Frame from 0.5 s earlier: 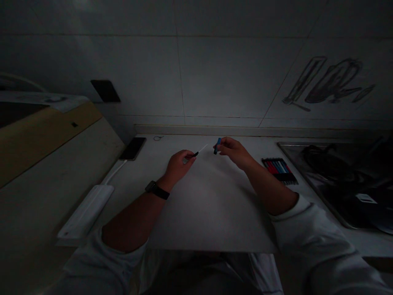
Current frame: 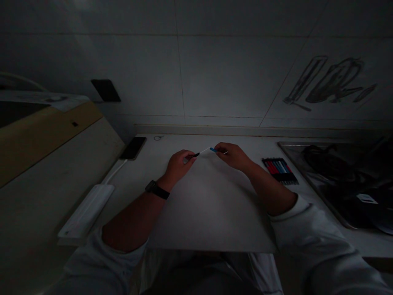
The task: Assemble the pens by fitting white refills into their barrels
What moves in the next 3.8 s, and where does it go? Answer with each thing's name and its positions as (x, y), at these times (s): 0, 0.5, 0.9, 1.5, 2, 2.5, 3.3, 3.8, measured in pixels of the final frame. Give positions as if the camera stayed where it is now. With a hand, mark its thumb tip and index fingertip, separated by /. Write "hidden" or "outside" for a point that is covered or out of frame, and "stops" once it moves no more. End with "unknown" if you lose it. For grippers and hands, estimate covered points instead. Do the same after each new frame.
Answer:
blue pen barrel: (217, 150) (217, 153) (212, 158) stops
left hand: (195, 158)/(195, 156) (195, 159)/(195, 157) (197, 161)/(198, 159) (198, 161)/(199, 160) (197, 161)/(198, 163) (195, 156)/(195, 159) stops
right hand: (217, 154)/(214, 153) (218, 154)/(214, 153) (213, 159)/(209, 158) (211, 160)/(207, 160) stops

